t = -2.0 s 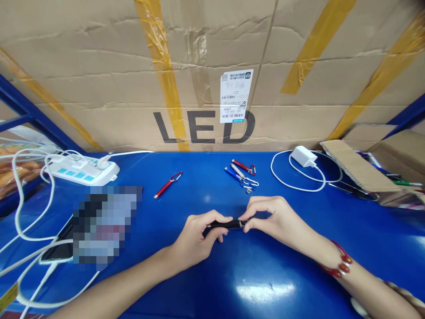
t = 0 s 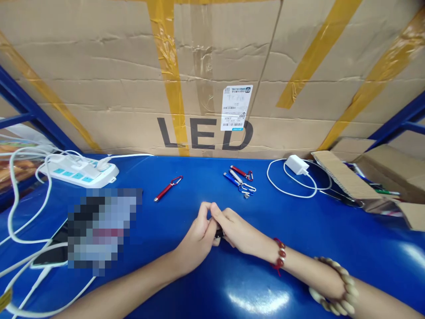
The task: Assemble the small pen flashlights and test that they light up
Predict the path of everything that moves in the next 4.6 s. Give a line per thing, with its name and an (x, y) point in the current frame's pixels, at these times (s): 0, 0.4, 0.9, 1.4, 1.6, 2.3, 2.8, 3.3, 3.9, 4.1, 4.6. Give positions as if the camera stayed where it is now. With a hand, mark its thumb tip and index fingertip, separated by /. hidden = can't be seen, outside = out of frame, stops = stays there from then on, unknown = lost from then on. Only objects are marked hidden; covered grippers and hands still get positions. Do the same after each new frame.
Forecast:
black pen flashlight: (218, 232) (218, 227) (213, 221) (206, 214) (214, 211) (220, 208) stops
left hand: (222, 214)/(216, 220) (212, 211)/(213, 203) (210, 210)/(211, 206) (194, 196)/(206, 195) (186, 186)/(196, 187) (195, 190)/(208, 192) (190, 187)/(203, 178) (193, 189)/(205, 180) (195, 189)/(206, 181) (196, 191)/(205, 181) (198, 192)/(206, 182)
right hand: (207, 202)/(220, 238) (203, 206)/(206, 237) (189, 219)/(198, 236) (207, 216)/(195, 213) (212, 220)/(200, 219) (214, 214)/(208, 225) (213, 221)/(208, 229) (214, 219)/(208, 228) stops

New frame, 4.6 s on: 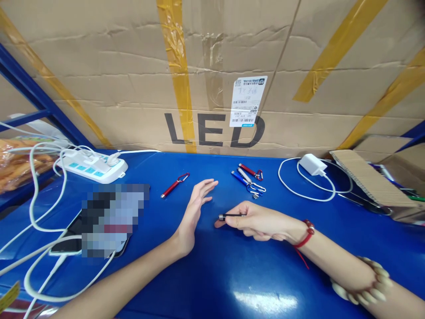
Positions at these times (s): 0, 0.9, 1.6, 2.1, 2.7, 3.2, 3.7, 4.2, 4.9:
black pen flashlight: (231, 216) (251, 164) stops
red pen flashlight body: (247, 169) (247, 169) (246, 169) (236, 177) (220, 198) (220, 189) (229, 196) (224, 205) (217, 195)
small button battery: hidden hidden hidden hidden (231, 232) (234, 211) (237, 188) (234, 205) hidden
left hand: (205, 191)/(214, 181) (209, 193)/(219, 186) (215, 205)/(224, 201) (219, 200)/(220, 188) (219, 194)/(218, 194) (218, 193)/(221, 187) (228, 203)/(229, 196) (231, 209)/(230, 204) (223, 191)/(220, 194)
right hand: (221, 217)/(213, 226) (253, 163)/(246, 162) (246, 170)/(248, 172) (240, 180)/(239, 179) (223, 205)/(225, 198) (230, 238)/(227, 236) (242, 191)/(232, 184) (235, 205)/(223, 185) (257, 177)/(257, 178)

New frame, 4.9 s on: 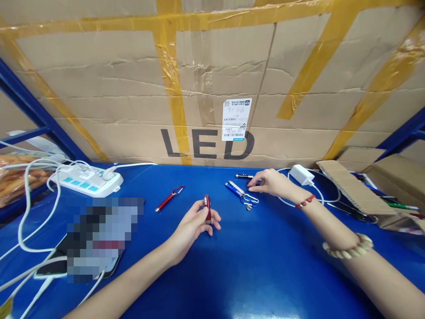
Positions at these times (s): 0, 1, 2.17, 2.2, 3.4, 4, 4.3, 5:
red pen flashlight body: (207, 209) (210, 221) (207, 223) (208, 223) (207, 230) (211, 224) (212, 218) (216, 214)
flashlight end cap with red carabiner: (254, 185) (220, 224) (215, 224) (215, 225) (216, 244) (228, 241) (232, 237) (238, 234)
left hand: (215, 205)/(212, 207) (215, 220)/(222, 218) (211, 222)/(215, 227) (210, 223)/(214, 228) (210, 238)/(208, 214) (200, 211)/(202, 204) (196, 204)/(203, 201) (212, 214)/(217, 212)
right hand: (250, 189)/(250, 189) (216, 216)/(218, 218) (213, 220)/(219, 225) (212, 221)/(219, 225) (199, 221)/(206, 246) (201, 223)/(225, 240) (205, 215)/(228, 234) (209, 219)/(232, 233)

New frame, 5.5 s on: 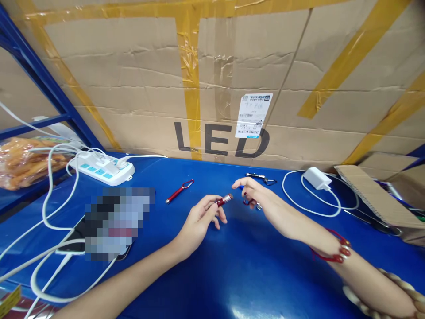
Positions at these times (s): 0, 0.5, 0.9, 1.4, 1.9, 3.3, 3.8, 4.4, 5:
red pen flashlight body: (222, 201) (213, 194) (216, 200) (221, 206) (220, 207) (213, 215) (219, 220) (219, 221) (211, 210)
flashlight end cap with red carabiner: (246, 200) (237, 205) (236, 196) (238, 192) (240, 200) (230, 209) (240, 227) (237, 231) (224, 211)
left hand: (223, 201)/(225, 200) (220, 198)/(215, 192) (220, 201)/(218, 200) (225, 206)/(232, 206) (224, 204)/(229, 207) (226, 215)/(231, 209) (231, 223)/(232, 224) (228, 222)/(233, 218) (223, 206)/(229, 204)
right hand: (245, 186)/(231, 191) (231, 207)/(236, 200) (234, 190)/(227, 184) (236, 193)/(232, 189) (237, 201)/(236, 187) (228, 213)/(228, 211) (234, 218)/(239, 223) (230, 218)/(234, 221) (230, 194)/(224, 196)

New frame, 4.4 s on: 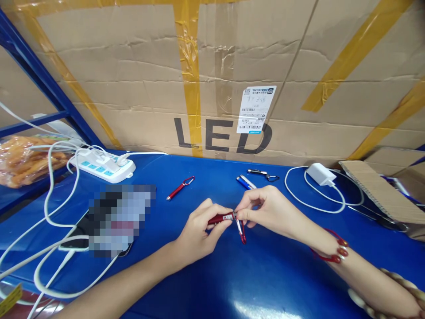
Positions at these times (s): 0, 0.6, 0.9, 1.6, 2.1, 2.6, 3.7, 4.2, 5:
red pen flashlight body: (221, 218) (213, 207) (210, 209) (216, 214) (222, 222) (226, 212) (227, 210) stops
flashlight end cap with red carabiner: (240, 228) (226, 208) (226, 214) (228, 227) (234, 240) (245, 231) (250, 230) stops
left hand: (230, 219)/(235, 215) (225, 203)/(231, 200) (228, 203)/(236, 201) (214, 193)/(218, 200) (208, 193)/(214, 202) (195, 184)/(206, 187) (198, 188)/(209, 186) stops
right hand: (232, 214)/(236, 218) (232, 190)/(226, 192) (228, 212)/(211, 195) (214, 206)/(206, 206) (208, 219)/(229, 237) (218, 208)/(240, 231) (220, 206)/(247, 231) stops

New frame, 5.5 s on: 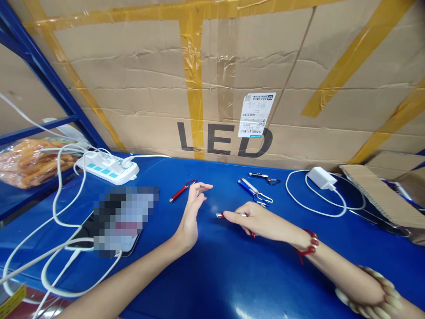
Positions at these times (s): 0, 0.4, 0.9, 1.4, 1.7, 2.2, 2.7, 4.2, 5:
red pen flashlight body: (230, 215) (231, 213) (231, 215) (255, 178) stops
flashlight end cap with red carabiner: (252, 234) (254, 232) (255, 232) hidden hidden hidden hidden (269, 187) (269, 187)
silver pen flashlight: (250, 185) (250, 185) (250, 185) (250, 185) (250, 185) (251, 185) (260, 172) (231, 212) (233, 211)
right hand: (223, 211)/(248, 234) (224, 209)/(249, 231) (225, 206)/(250, 230) (255, 175)/(263, 193) (260, 180)/(264, 181) (252, 186)/(253, 191) (258, 174)/(250, 173) (225, 211)/(230, 225) (226, 208)/(232, 223)

